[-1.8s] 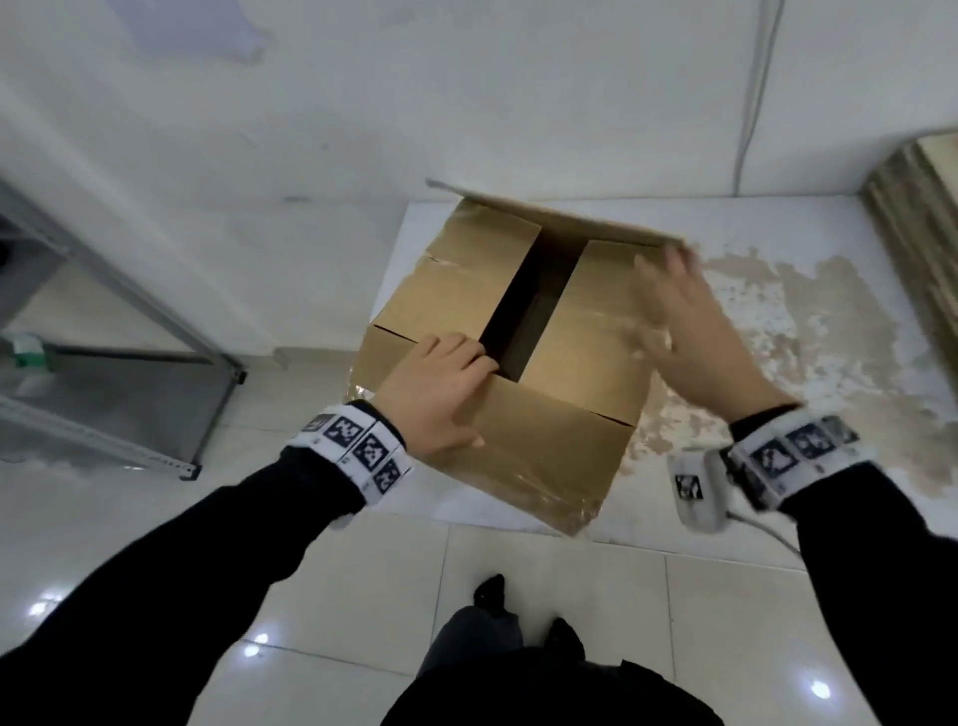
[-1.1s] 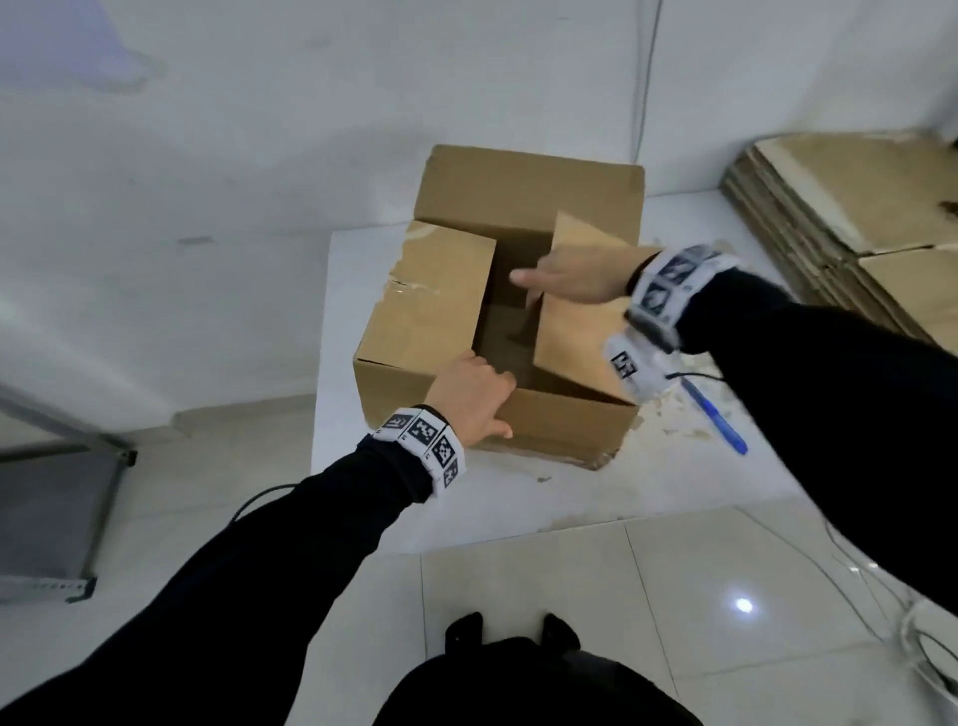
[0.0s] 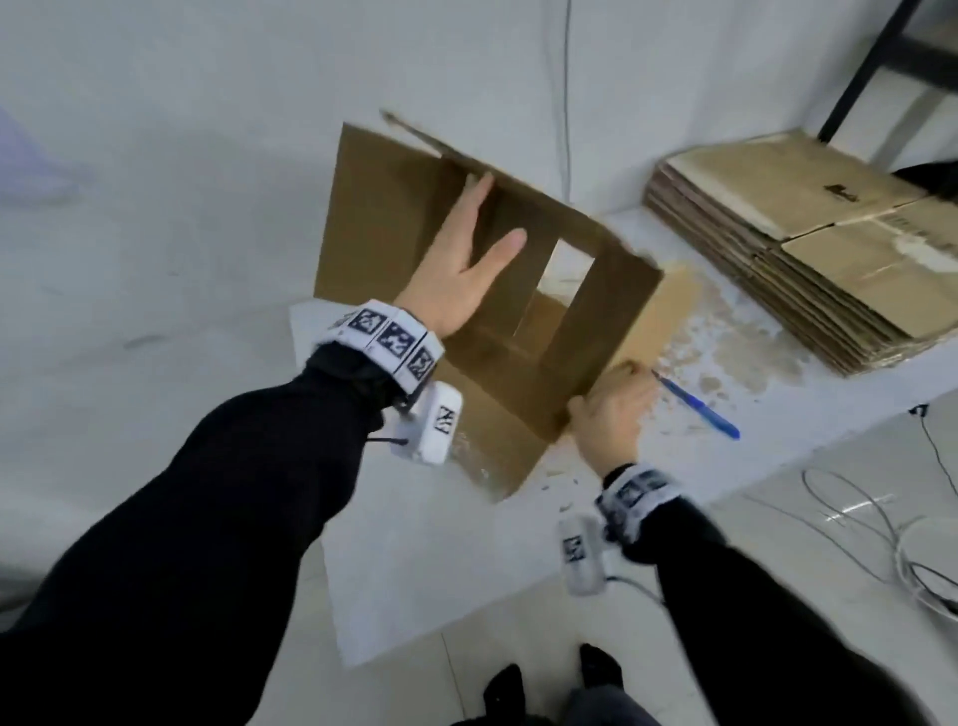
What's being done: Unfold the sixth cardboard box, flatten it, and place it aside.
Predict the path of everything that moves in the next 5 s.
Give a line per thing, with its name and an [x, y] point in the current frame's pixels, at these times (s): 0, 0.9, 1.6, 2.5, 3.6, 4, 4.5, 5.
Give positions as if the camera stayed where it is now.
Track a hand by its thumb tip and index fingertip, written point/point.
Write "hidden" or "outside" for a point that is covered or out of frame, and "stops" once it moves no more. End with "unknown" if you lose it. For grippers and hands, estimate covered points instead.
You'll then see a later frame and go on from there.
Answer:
brown cardboard box with white labels: [509, 299] [503, 306] [519, 300] [485, 330] [482, 376] [489, 385] stops
left hand: [517, 231]/[483, 173] [536, 326]/[514, 266] [621, 289]/[544, 251] [583, 387]/[537, 332] [546, 408]/[518, 340] [446, 444]/[409, 407] [470, 336]/[454, 313] [403, 391]/[354, 386]
right hand: [583, 410]/[611, 380] [626, 193]/[578, 209] [677, 338]/[669, 346] [559, 216]/[565, 214] [586, 385]/[577, 352] [572, 409]/[570, 376] [464, 336]/[462, 313] [580, 348]/[599, 336]

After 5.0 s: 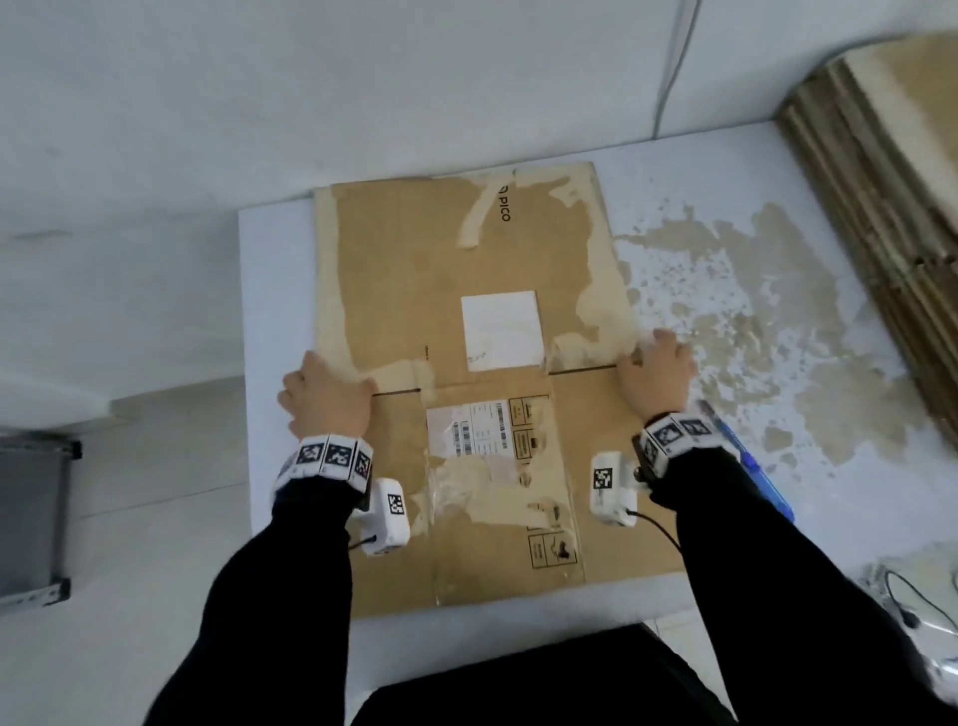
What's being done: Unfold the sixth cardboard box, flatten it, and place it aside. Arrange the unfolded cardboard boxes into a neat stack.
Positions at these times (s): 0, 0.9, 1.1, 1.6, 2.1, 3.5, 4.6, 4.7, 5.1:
brown cardboard box with white labels: [482, 382] [864, 368] outside outside outside outside outside outside outside
stack of flattened cardboard boxes: [894, 202] [894, 202] [907, 205] outside outside outside outside outside outside
left hand: [373, 377]/[312, 356] [661, 341]/[646, 340] [916, 283]/[898, 278] [946, 215]/[904, 220] outside/[932, 301] outside/[944, 284] outside/[952, 295] outside/[957, 311] outside
right hand: [620, 355]/[651, 336] outside outside outside outside outside outside outside outside

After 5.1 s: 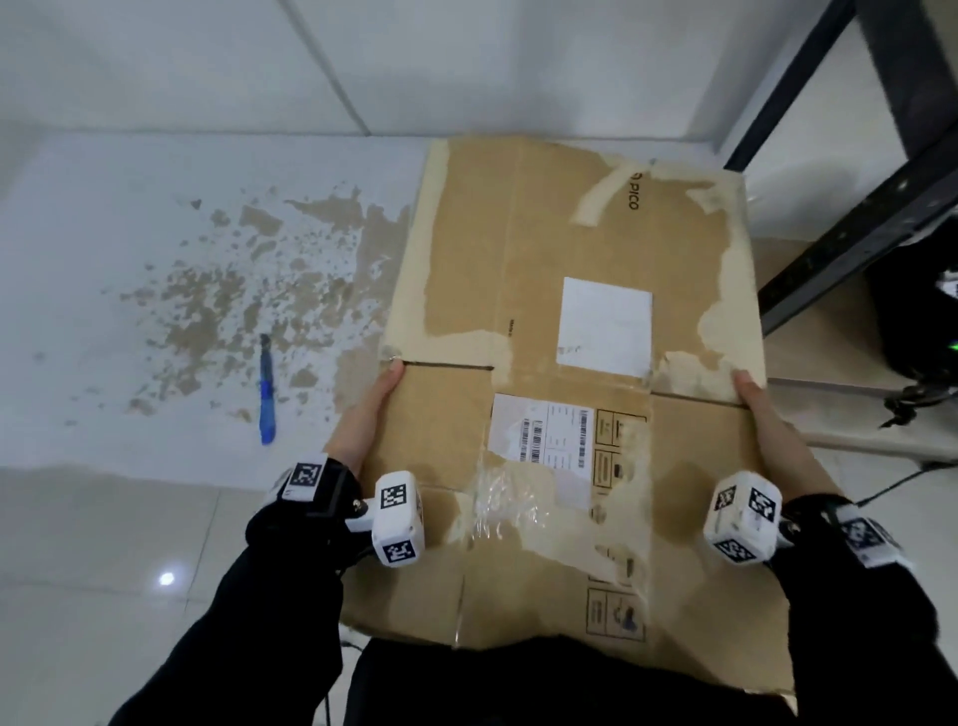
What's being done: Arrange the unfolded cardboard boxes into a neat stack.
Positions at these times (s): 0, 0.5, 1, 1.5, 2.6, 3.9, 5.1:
brown cardboard box with white labels: [569, 383] [437, 388] outside outside outside [48, 440] [48, 440]
stack of flattened cardboard boxes: [569, 404] [440, 427] outside outside outside [49, 448] [53, 438]
left hand: [405, 359]/[416, 387] [198, 461]/[261, 459] outside outside outside [20, 518]/[27, 475] [61, 505]/[67, 483]
right hand: [732, 368]/[709, 406] [611, 326]/[606, 355] outside/[68, 280] outside outside [47, 504]/[71, 471] [91, 509]/[85, 483]

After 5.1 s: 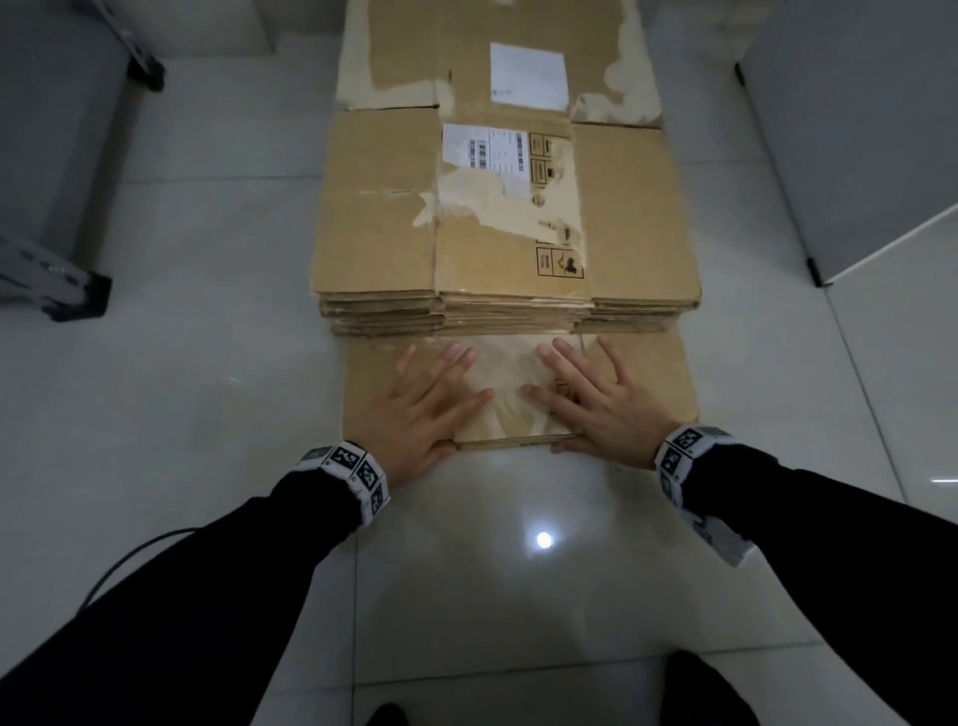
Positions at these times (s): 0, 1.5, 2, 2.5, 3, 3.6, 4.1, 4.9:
brown cardboard box with white labels: [501, 123] [532, 128] [539, 120] [526, 117] [527, 121] [534, 115] [525, 119] [529, 122]
stack of flattened cardboard boxes: [506, 225] [535, 195] [540, 180] [526, 175] [527, 169] [533, 163] [524, 172] [527, 171]
left hand: [447, 449]/[480, 381] [331, 308]/[349, 322] [336, 286]/[334, 301] [331, 271]/[347, 272] [450, 312]/[478, 204] [480, 293]/[436, 210] [419, 223]/[366, 267] [493, 315]/[493, 214]
right hand: [552, 444]/[529, 378] [700, 288]/[664, 274] [765, 255]/[721, 261] [722, 257]/[706, 249] [582, 315]/[564, 218] [592, 251]/[633, 184] [654, 202]/[685, 251] [573, 330]/[558, 240]

